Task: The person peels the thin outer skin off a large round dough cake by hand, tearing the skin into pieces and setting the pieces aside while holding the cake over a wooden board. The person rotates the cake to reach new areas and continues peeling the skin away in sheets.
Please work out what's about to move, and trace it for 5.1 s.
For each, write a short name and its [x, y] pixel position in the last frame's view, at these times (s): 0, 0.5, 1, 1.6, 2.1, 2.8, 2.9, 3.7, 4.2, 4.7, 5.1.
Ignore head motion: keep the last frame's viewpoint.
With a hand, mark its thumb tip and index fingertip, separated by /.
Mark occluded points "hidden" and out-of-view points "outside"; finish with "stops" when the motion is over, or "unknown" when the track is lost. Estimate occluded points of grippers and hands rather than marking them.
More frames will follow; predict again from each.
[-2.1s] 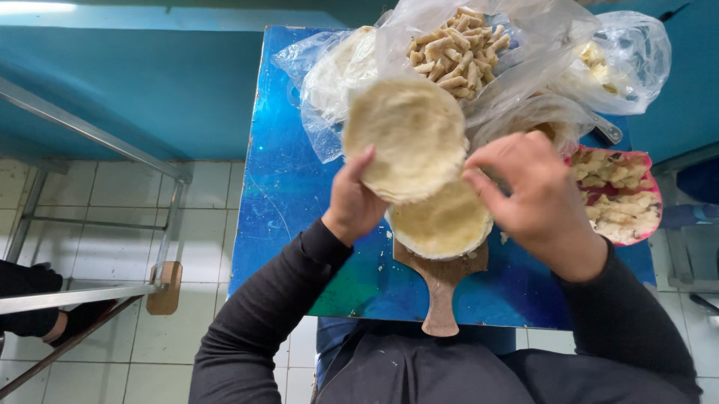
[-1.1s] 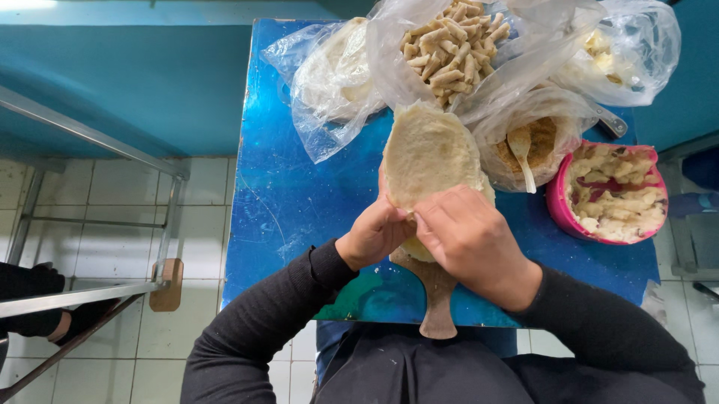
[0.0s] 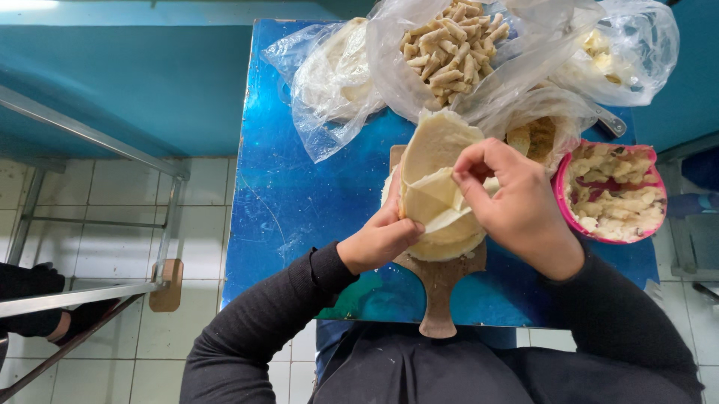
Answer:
stack of round dough wrappers: [438, 163] [439, 173] [452, 174] [438, 190] [422, 166] [354, 111] [354, 111] [359, 119] [358, 137] [366, 148] [366, 144]
thin round dough sheet: [436, 199] [451, 213] [439, 227] [485, 167] [520, 134] [475, 218] [435, 220] [442, 220] [445, 204] [451, 200] [449, 207]
left hand: [415, 231]/[404, 162] [417, 241]/[415, 168] [423, 201]/[444, 174] [405, 186]/[432, 167] [368, 163]/[398, 138] [301, 111]/[324, 85] [301, 111]/[326, 86] [308, 116]/[334, 94] [310, 132]/[337, 110] [316, 142]/[348, 123] [318, 138]/[350, 118]
right hand: [455, 178]/[457, 167] [447, 174]/[453, 167] [427, 198]/[421, 187] [523, 98]/[526, 110] [595, 77]/[579, 86] [518, 149]/[505, 119] [456, 176]/[446, 143] [460, 197]/[455, 150] [457, 202]/[472, 195] [465, 207]/[479, 188] [458, 198]/[475, 191]

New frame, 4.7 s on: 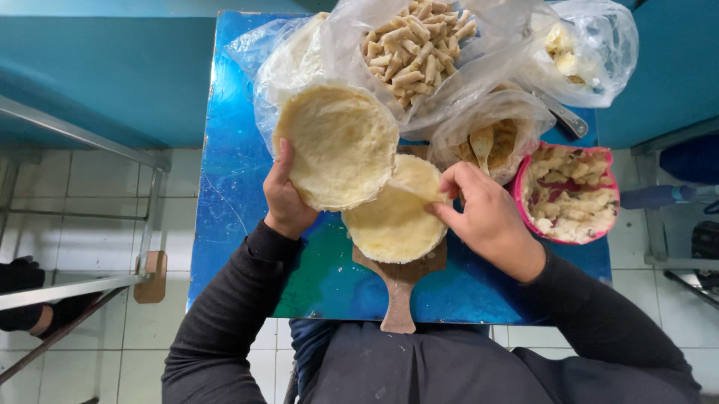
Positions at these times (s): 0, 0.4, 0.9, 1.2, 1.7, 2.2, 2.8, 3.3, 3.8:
stack of round dough wrappers: [336, 146] [336, 141] [380, 160] [383, 154] [394, 198] [346, 141] [327, 129] [350, 140] [381, 155]
thin round dough sheet: [395, 210] [399, 215] [379, 248] [379, 248] [379, 248] [379, 248] hidden hidden hidden
thin round dough sheet: hidden hidden hidden hidden [414, 160] [505, 100] [400, 209] [400, 215] [388, 243]
left hand: [284, 140]/[318, 119] [286, 136]/[320, 115] [324, 159]/[360, 141] [364, 189]/[365, 147] [366, 196]/[380, 169] [308, 151]/[328, 127] [292, 144]/[305, 120] [312, 155]/[331, 132] [346, 182]/[369, 147]
right hand: [432, 205]/[446, 187] [427, 196]/[444, 189] [443, 188]/[459, 167] [382, 203]/[383, 192] [429, 142]/[437, 137] [506, 97]/[517, 114] [423, 193]/[421, 162] [417, 196]/[417, 156] [394, 230]/[393, 208]

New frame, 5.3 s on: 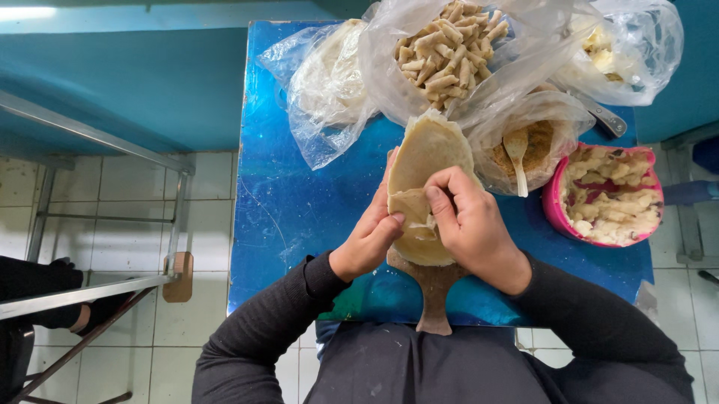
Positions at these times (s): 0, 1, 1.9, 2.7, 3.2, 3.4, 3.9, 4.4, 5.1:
stack of round dough wrappers: [430, 159] [428, 174] [414, 231] [345, 230] [288, 233] [297, 230] [379, 206] [430, 203] [433, 197]
thin round dough sheet: [413, 210] [411, 228] [435, 244] [500, 180] [434, 216] [431, 216] [417, 219] stops
left hand: [400, 218]/[399, 154] [397, 200]/[412, 165] [394, 216]/[411, 192] [293, 241]/[317, 209] [237, 259]/[256, 221] [247, 256]/[266, 219] [327, 226]/[364, 192] [334, 225]/[413, 189] [400, 253]/[401, 202]
right hand: [428, 190]/[431, 190] [398, 208]/[404, 186] [418, 231]/[425, 210] [538, 124]/[537, 118] [425, 170]/[427, 170] [436, 180]/[429, 159] [427, 239]/[423, 228] [436, 279]/[430, 264] [409, 264]/[423, 241]

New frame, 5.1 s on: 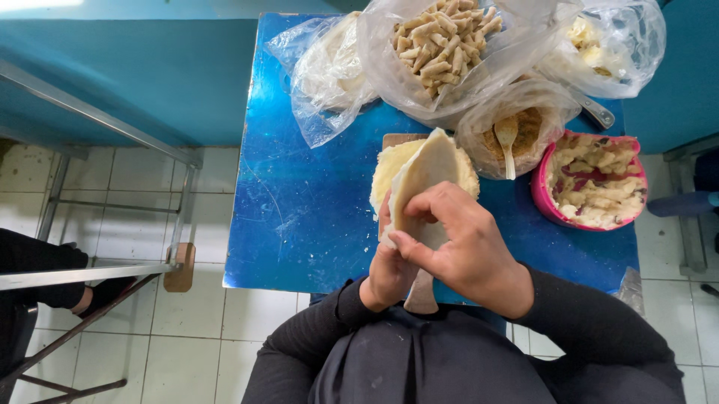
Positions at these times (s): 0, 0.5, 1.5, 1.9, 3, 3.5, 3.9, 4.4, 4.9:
stack of round dough wrappers: [425, 180] [438, 187] [436, 192] [437, 190] [441, 203] [413, 183] [425, 176] [384, 124] [355, 105]
thin round dough sheet: hidden hidden hidden hidden [442, 244] [433, 200] [442, 184] [472, 148] [404, 199]
left hand: [392, 235]/[397, 189] [367, 219]/[405, 176] [390, 246]/[421, 178] [413, 227]/[421, 183] [417, 227]/[423, 194] [378, 181]/[403, 158] [392, 169]/[418, 150] [325, 114]/[356, 95] [302, 106]/[325, 84]
right hand: [397, 238]/[412, 216] [414, 245]/[412, 235] [417, 236]/[426, 220] [424, 233]/[427, 219] [430, 224]/[432, 215] [449, 195]/[455, 175] [468, 160]/[462, 155] [531, 136]/[529, 133] [435, 190]/[424, 180]

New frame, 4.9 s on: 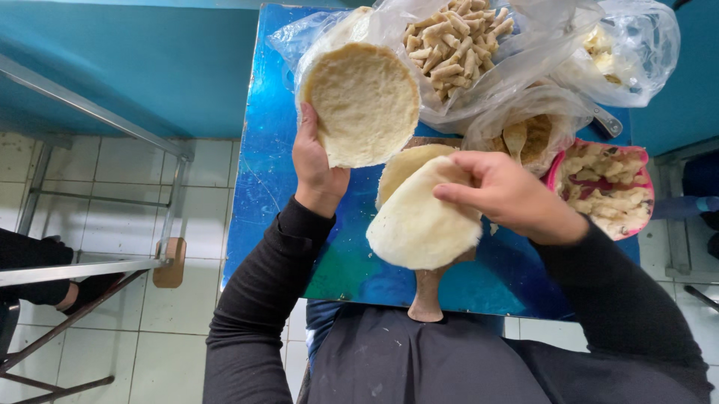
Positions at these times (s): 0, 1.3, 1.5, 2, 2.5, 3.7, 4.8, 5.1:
stack of round dough wrappers: [359, 104] [369, 108] [386, 115] [421, 135] [429, 139] [402, 134] [385, 117] [426, 138]
thin round dough sheet: [427, 215] [428, 190] [426, 215] [426, 215] [426, 215] [426, 215] hidden hidden
thin round dough sheet: hidden hidden hidden hidden [418, 181] [553, 86] [431, 218] [431, 218]
left hand: [304, 104]/[328, 81] [311, 110]/[349, 88] [327, 117]/[364, 97] [357, 145]/[402, 127] [416, 186]/[398, 130] [360, 131]/[371, 108] [347, 127]/[348, 98] [376, 152]/[404, 131]
right hand: [441, 195]/[429, 183] [445, 189]/[436, 138] [450, 189]/[444, 138] [401, 216]/[405, 182] [437, 164]/[435, 166] [634, 53]/[629, 53] [453, 160]/[458, 117] [418, 204]/[423, 183]

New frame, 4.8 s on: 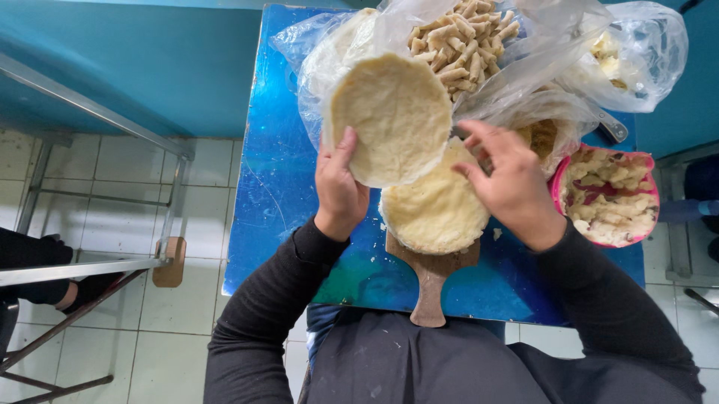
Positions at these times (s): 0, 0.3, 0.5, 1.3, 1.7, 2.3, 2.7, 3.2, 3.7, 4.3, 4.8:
stack of round dough wrappers: [389, 120] [430, 142] [429, 142] [441, 150] [438, 147] [449, 152] [441, 154] [432, 158] [419, 164] [388, 127] [346, 104]
thin round dough sheet: hidden hidden hidden hidden [416, 185] [437, 198] [426, 201] [431, 197] [457, 174] [511, 129] [441, 197]
left hand: [350, 130]/[351, 100] [380, 154]/[408, 133] [370, 162]/[416, 150] [428, 216]/[411, 142] [405, 180]/[409, 146] [421, 202]/[430, 161] [410, 199]/[422, 160] [405, 183]/[411, 173] [405, 180]/[398, 144] [338, 131]/[366, 108] [300, 118]/[322, 93]
right hand: [457, 164]/[462, 121] [422, 209]/[427, 188] [411, 207]/[418, 188] [416, 202]/[430, 183] [425, 187]/[424, 188] [437, 183]/[443, 175] [434, 185]/[448, 178] [426, 179]/[442, 162] [455, 159]/[445, 153] [571, 112]/[549, 94] [461, 147]/[441, 161]

